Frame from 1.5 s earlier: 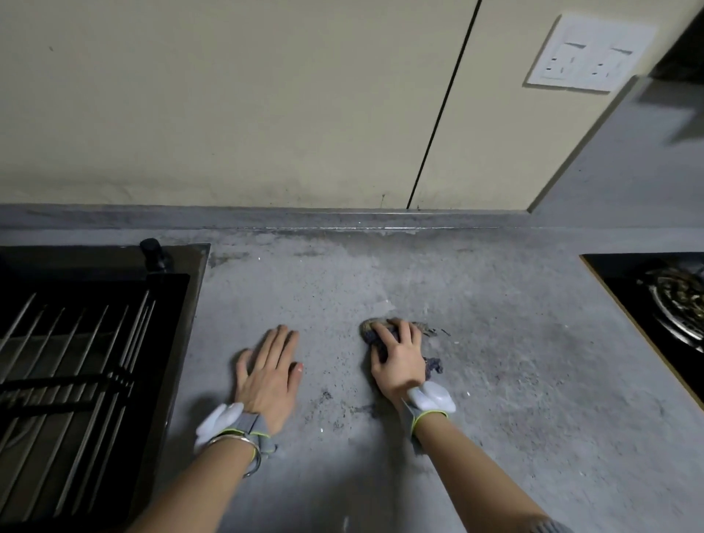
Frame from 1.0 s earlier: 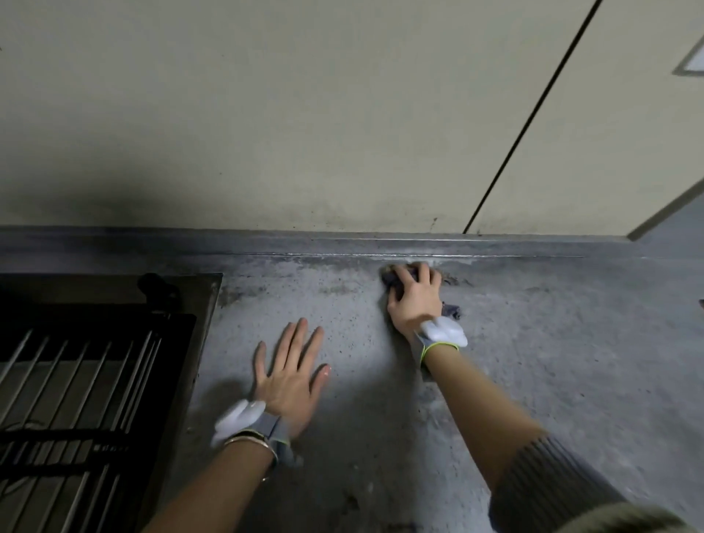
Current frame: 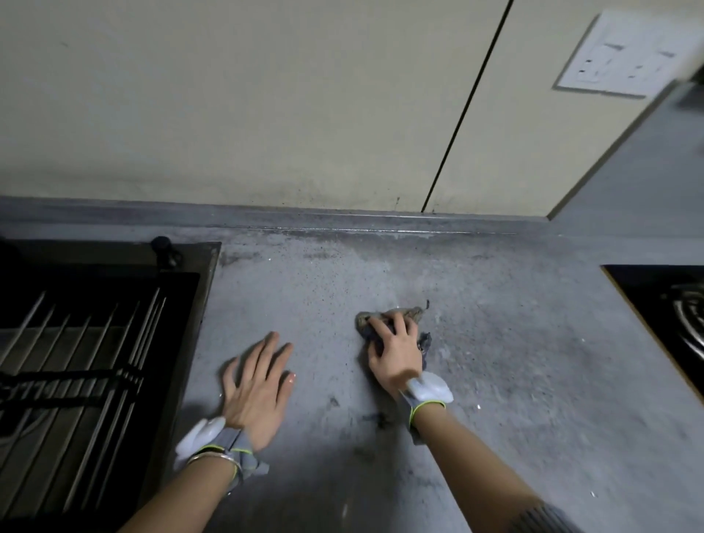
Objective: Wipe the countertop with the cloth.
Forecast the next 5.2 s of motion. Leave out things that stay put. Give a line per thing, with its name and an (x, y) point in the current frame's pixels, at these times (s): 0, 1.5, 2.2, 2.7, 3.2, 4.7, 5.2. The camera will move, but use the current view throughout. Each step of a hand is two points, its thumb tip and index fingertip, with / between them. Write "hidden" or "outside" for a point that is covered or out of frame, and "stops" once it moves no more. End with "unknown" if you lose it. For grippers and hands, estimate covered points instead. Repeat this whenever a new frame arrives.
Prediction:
dark gray-purple cloth: (391, 329) (373, 381) (344, 238) (346, 252) (351, 353) (336, 387) (320, 266)
left hand: (290, 373)/(288, 344) (260, 395)/(266, 354) (269, 305)/(263, 300) (270, 304)/(263, 305) (249, 381)/(259, 342) (233, 401)/(248, 384) (250, 293)/(250, 303)
right hand: (373, 341)/(371, 314) (355, 390)/(355, 365) (334, 243)/(334, 229) (335, 258)/(334, 241) (332, 363)/(332, 336) (315, 403)/(316, 376) (306, 272)/(307, 256)

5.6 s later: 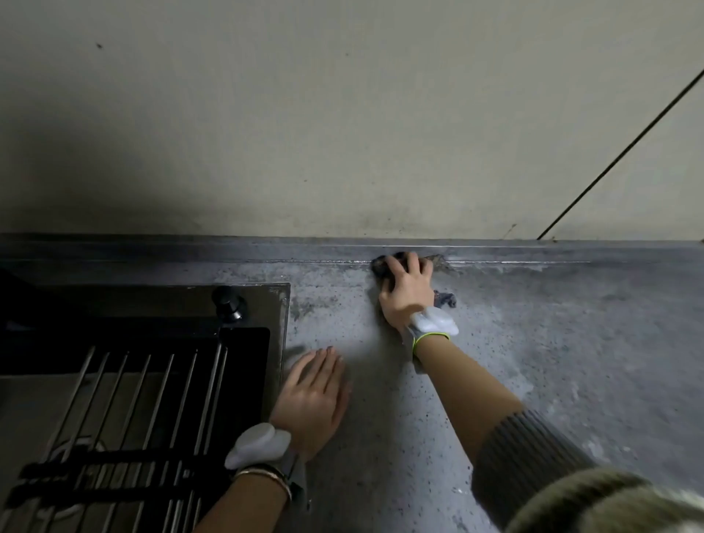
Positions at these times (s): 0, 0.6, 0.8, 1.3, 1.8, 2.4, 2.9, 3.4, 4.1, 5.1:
dark gray-purple cloth: (405, 270) (412, 347) (419, 419) outside outside (390, 456) (376, 311) (369, 271) (364, 469) outside
left hand: (351, 369)/(334, 365) (338, 432)/(332, 400) outside/(331, 511) outside outside (306, 532)/(311, 485) (324, 404)/(310, 393) (328, 408)/(316, 395) outside/(249, 523) outside
right hand: (387, 282)/(389, 257) (391, 359)/(387, 330) (396, 429)/(392, 394) outside outside (365, 466)/(364, 424) (356, 320)/(356, 297) (350, 281)/(351, 260) (338, 487)/(333, 443) outside

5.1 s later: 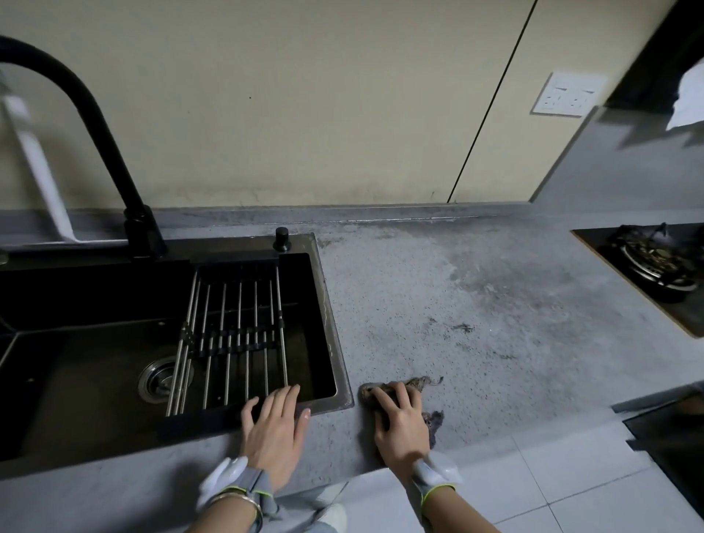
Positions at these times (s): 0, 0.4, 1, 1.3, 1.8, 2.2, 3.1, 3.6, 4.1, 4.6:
dark gray-purple cloth: (396, 397) (376, 337) (350, 249) (337, 227) (318, 225) (305, 228) (314, 255) (317, 274) (329, 325) (340, 375)
right hand: (380, 415)/(371, 393) (363, 345)/(357, 326) (337, 254)/(334, 243) (325, 230)/(323, 221) (308, 230)/(304, 220) (295, 236)/(287, 227) (301, 261)/(294, 248) (308, 283)/(298, 271) (321, 336)/(306, 319) (332, 391)/(316, 372)

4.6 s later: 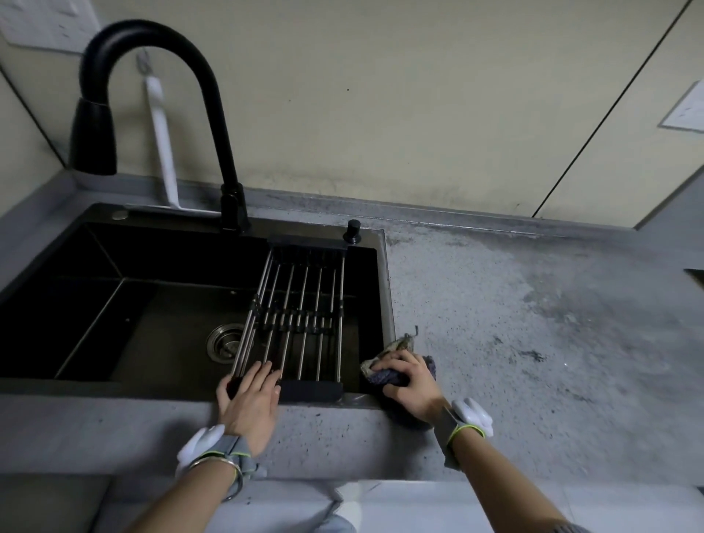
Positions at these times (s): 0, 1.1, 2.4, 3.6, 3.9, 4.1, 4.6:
dark gray-purple cloth: (394, 375) (362, 406) (379, 407) (227, 415) (157, 417) (100, 415) outside
left hand: (280, 382)/(284, 369) (263, 384)/(282, 364) (263, 382)/(282, 367) (91, 352)/(114, 342) (18, 353)/(46, 342) outside outside
right hand: (383, 389)/(370, 367) (350, 417)/(337, 394) (369, 415)/(354, 392) (211, 429)/(209, 399) (136, 425)/(136, 394) (77, 423)/(79, 392) outside

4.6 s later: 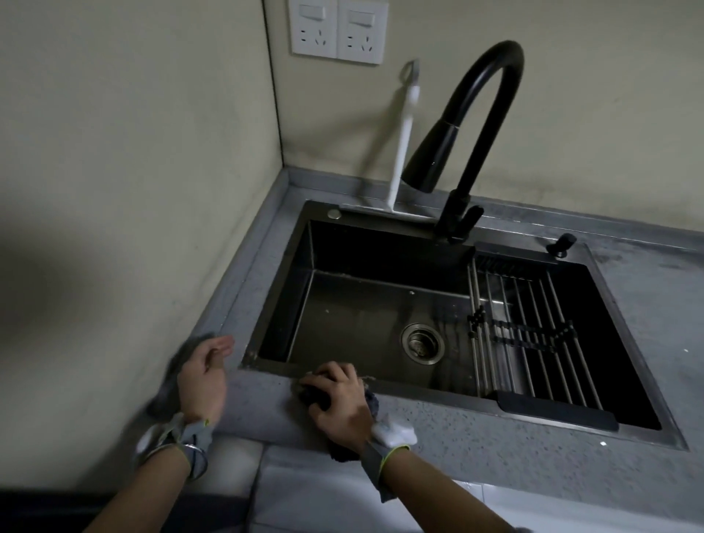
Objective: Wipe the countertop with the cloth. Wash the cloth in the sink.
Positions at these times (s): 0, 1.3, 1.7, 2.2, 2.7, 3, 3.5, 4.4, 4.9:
dark gray-purple cloth: (328, 401) (334, 298) (394, 265) (412, 238) (402, 245) (404, 241) (406, 242) (404, 264) (396, 242)
left hand: (216, 353)/(229, 341) (327, 266)/(346, 290) (391, 228)/(409, 246) (401, 210)/(424, 224) (396, 214)/(410, 234) (399, 211)/(414, 230) (401, 214)/(416, 230) (386, 237)/(392, 250) (389, 240)/(405, 234)
right hand: (310, 399)/(300, 374) (341, 274)/(335, 254) (402, 231)/(396, 218) (474, 225)/(475, 210) (480, 224)/(481, 202) (479, 234)/(480, 215) (471, 244)/(480, 219) (431, 249)/(432, 254) (379, 227)/(396, 215)

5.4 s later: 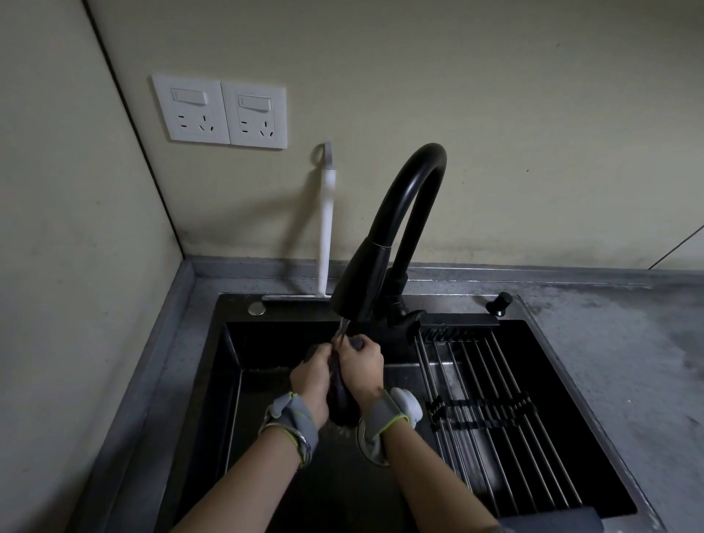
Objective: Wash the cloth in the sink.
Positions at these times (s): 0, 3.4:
dark gray-purple cloth: (341, 385) (336, 369)
left hand: (331, 344)/(339, 351) (316, 351)/(312, 343)
right hand: (339, 331)/(340, 350) (343, 362)/(351, 352)

